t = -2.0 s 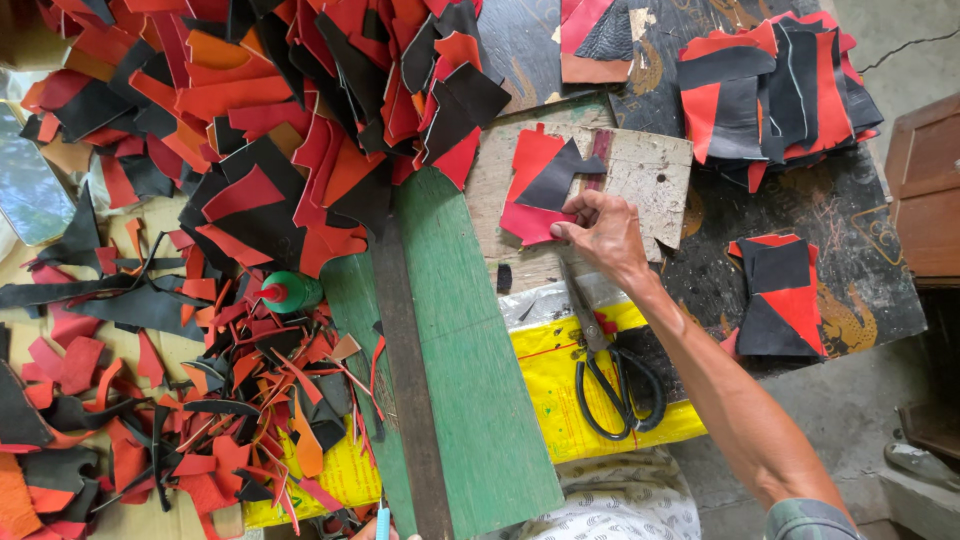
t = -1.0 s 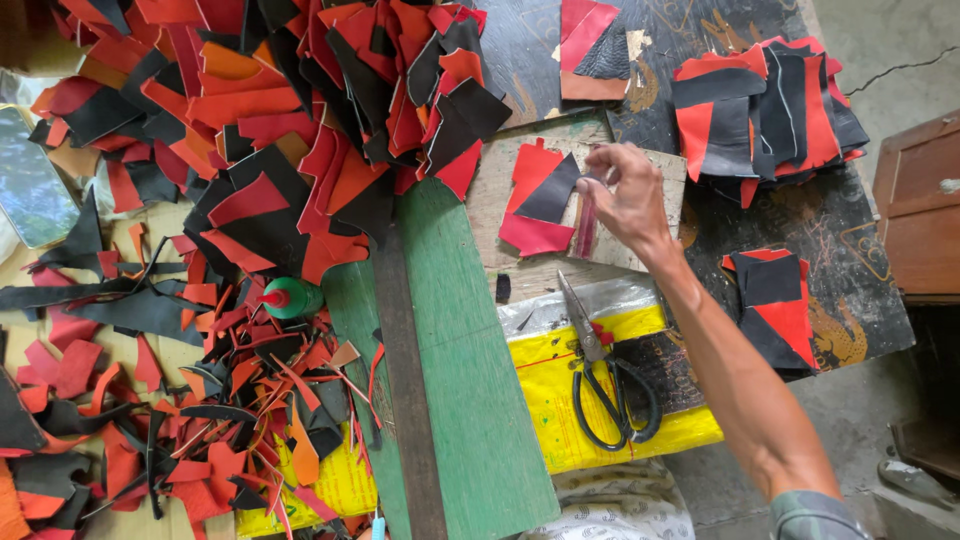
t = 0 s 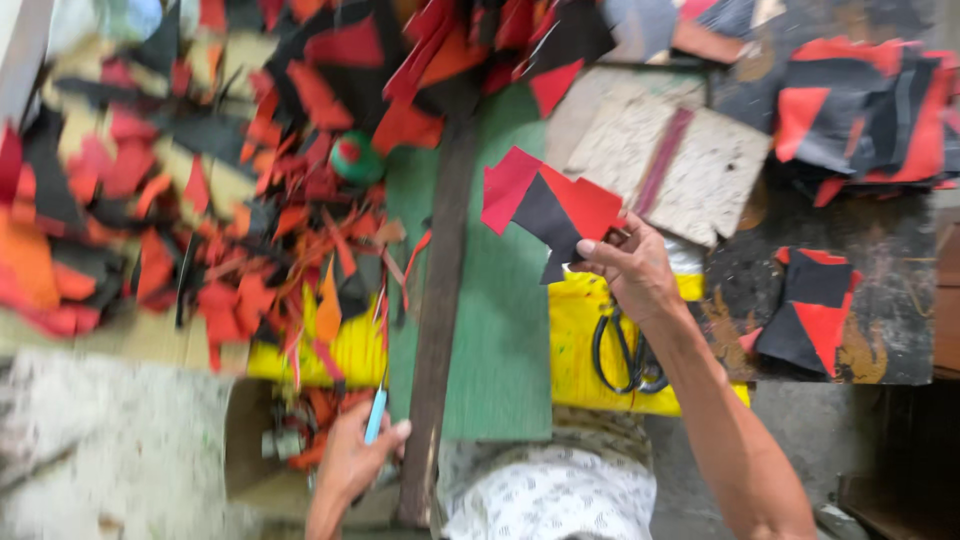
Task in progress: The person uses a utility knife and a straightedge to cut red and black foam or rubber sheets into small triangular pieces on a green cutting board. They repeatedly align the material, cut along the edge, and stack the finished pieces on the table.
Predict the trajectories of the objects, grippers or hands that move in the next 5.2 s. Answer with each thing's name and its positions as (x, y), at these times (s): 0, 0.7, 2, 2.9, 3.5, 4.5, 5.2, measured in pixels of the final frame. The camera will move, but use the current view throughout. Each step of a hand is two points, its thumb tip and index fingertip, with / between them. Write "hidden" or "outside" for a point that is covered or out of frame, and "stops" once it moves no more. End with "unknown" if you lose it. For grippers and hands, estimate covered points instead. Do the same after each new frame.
red, pink and black patchwork piece: (547, 208) (505, 276) (493, 275) stops
long dark metal straightedge: (438, 300) (454, 313) (473, 300) stops
light blue utility knife: (375, 415) (402, 442) (436, 447) stops
left hand: (405, 431)/(388, 438) (426, 449)/(428, 454) (458, 439)/(454, 459) (459, 437)/(456, 455) (461, 439)/(458, 449) (461, 439)/(458, 451) (462, 439)/(457, 457)
right hand: (583, 244)/(592, 209) (533, 309)/(531, 315) (514, 307)/(512, 265) stops

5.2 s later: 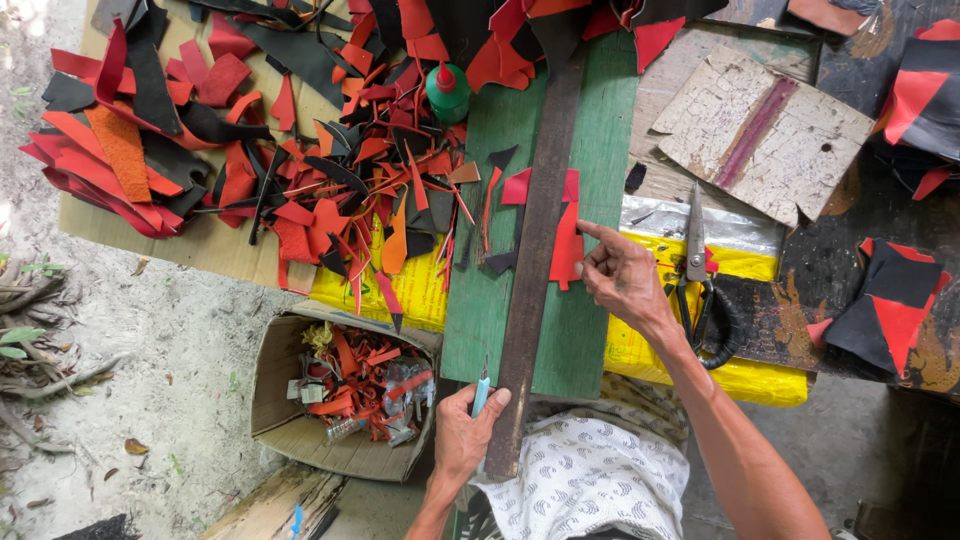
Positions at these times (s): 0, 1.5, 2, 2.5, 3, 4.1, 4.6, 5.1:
red, pink and black patchwork piece: (562, 228) (574, 200) stops
light blue utility knife: (480, 395) (463, 417) (498, 249) (523, 196) (524, 193) (507, 310) (525, 194) (526, 194)
left hand: (505, 391)/(497, 410) (485, 405)/(472, 427) (501, 258)/(505, 237) (527, 195)/(530, 193) (526, 192)/(527, 209) (505, 316)/(506, 306) (528, 199)/(531, 195) (525, 196)/(527, 193)
right hand: (580, 267)/(582, 224) (545, 276)/(548, 181) stops

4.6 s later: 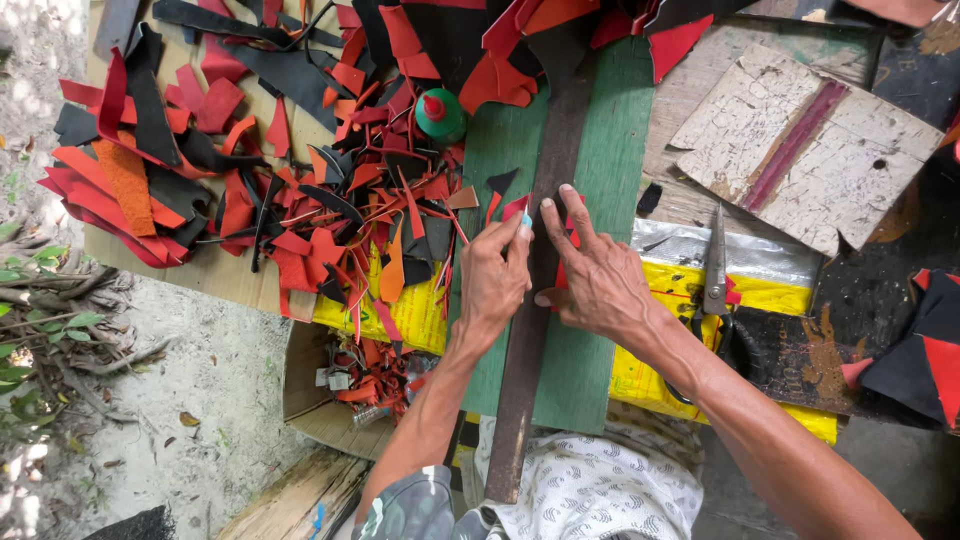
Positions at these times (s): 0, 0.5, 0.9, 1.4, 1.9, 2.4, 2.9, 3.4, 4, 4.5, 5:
light blue utility knife: (525, 222) (528, 220) (523, 242) (514, 306) (497, 322) (525, 222) (525, 227) (516, 292) (509, 332) (500, 213) (495, 214)
left hand: (527, 229)/(533, 222) (526, 223)/(529, 217) (522, 243)/(526, 228) (513, 307)/(514, 293) (502, 323)/(505, 302) (527, 229)/(533, 226) (523, 232)/(525, 229) (515, 296)/(517, 286) (506, 341)/(508, 316) (516, 213)/(499, 223) (500, 222)/(498, 216)

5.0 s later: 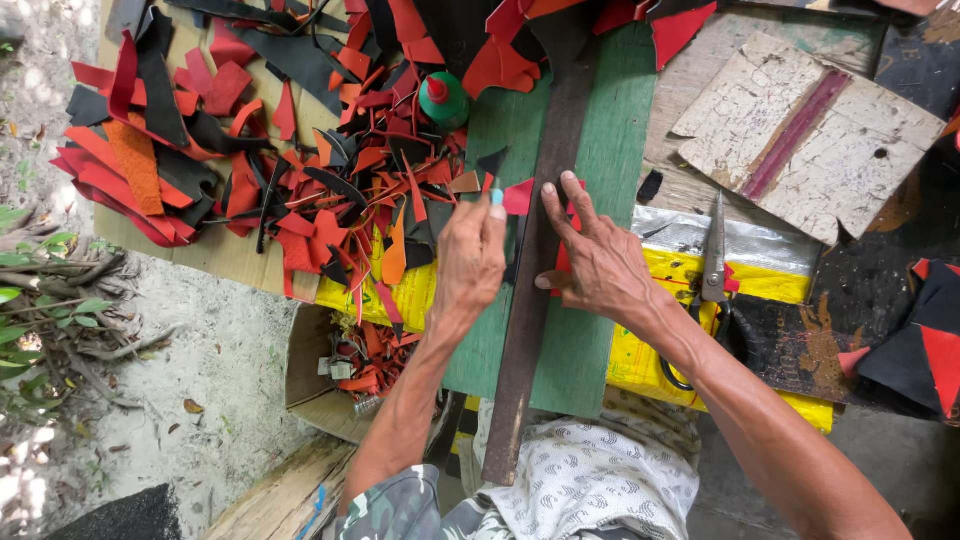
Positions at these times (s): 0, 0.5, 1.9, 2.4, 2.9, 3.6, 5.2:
red, pink and black patchwork piece: (566, 247) (566, 247) (568, 248) (569, 252) (566, 289) (767, 145) (723, 108)
long dark metal straightedge: (537, 266) (537, 266) (537, 266) (538, 266) (496, 260) (483, 270) (482, 251)
light blue utility knife: (497, 198) (525, 212) (435, 182) (477, 411) (416, 379) (414, 366) (414, 354)
small pink offcut: (518, 198) (514, 195) hidden (363, 193) stops
left hand: (501, 206)/(499, 201) (527, 213)/(534, 206) (443, 180)/(433, 180) (497, 420)/(479, 419) (443, 387)/(427, 388) (442, 374)/(429, 366) (442, 368)/(422, 361)
right hand: (544, 292)/(549, 185) (544, 291)/(554, 185) (570, 271)/(594, 214) (578, 266)/(589, 243) (614, 296)/(623, 278) (783, 162)/(795, 149) (745, 122)/(756, 115)

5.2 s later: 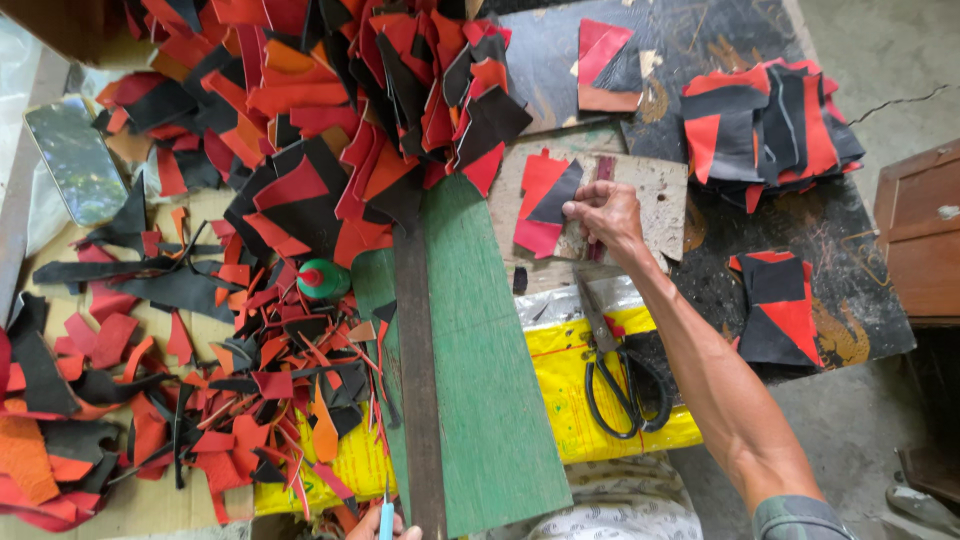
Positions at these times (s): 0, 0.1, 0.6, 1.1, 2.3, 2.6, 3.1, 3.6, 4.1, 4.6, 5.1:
red, pink and black patchwork piece: (547, 202) (547, 202) (546, 200) (547, 192) (743, 238) (778, 298) stops
black patchwork piece with red corner: (489, 138) (489, 138) (489, 138) (489, 138) (489, 138) (489, 138) (489, 138) (517, 126) (619, 227) (628, 262) (626, 262)
long dark metal straightedge: (417, 382) (417, 385) (413, 383) (413, 384) (392, 373) (404, 381) (422, 366) (426, 370) (419, 380) stops
light blue utility knife: (386, 519) (385, 525) (382, 530) (382, 531) (367, 501) (375, 521) (392, 511) (393, 511) (387, 523) (379, 528) (380, 529)
left hand: (420, 520)/(398, 523) (420, 523)/(398, 525) (412, 530)/(392, 534) (412, 531)/(395, 532) (415, 506)/(393, 507) (409, 515)/(387, 518) (434, 510)/(411, 508) (432, 510)/(408, 509) (418, 516)/(399, 517) (412, 525)/(393, 526) (414, 528)/(398, 521)
right hand: (568, 206)/(574, 198) (567, 207)/(575, 198) (552, 261)/(546, 225) (557, 227)/(559, 222) (765, 237)/(772, 215) (788, 301)/(819, 274) (486, 165)/(503, 149) (516, 159)/(525, 146) (607, 239)/(603, 235) (662, 235)/(670, 217) (642, 252)/(659, 226)

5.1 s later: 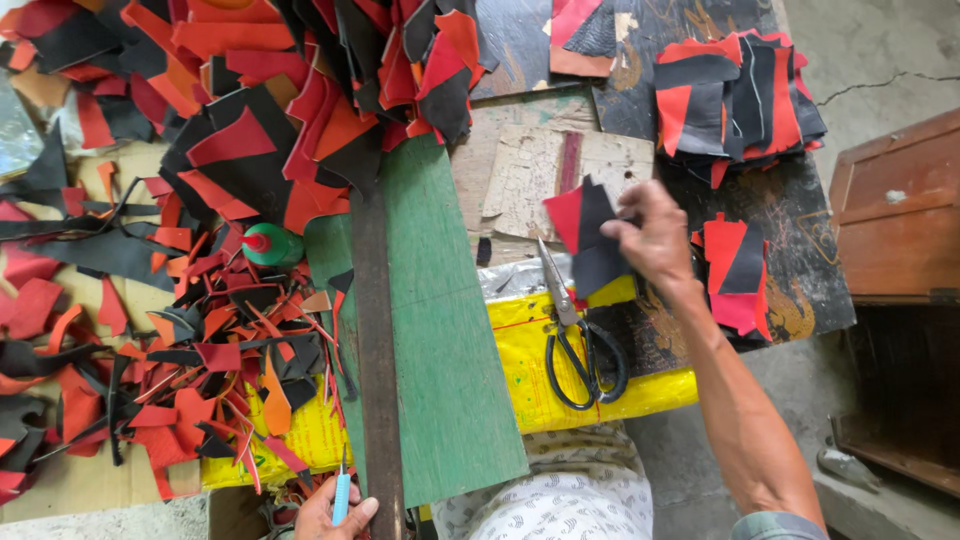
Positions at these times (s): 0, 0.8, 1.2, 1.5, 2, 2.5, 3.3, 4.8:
black patchwork piece with red corner: (593, 235) (531, 174) (530, 174) (531, 174) (534, 175) (530, 178) stops
right hand: (609, 225)/(627, 199) (560, 174)/(564, 157) (566, 173)/(565, 158) (564, 178)/(563, 162) (568, 178)/(569, 152) (562, 179)/(567, 152) (558, 181)/(559, 168) (534, 233)/(534, 193)

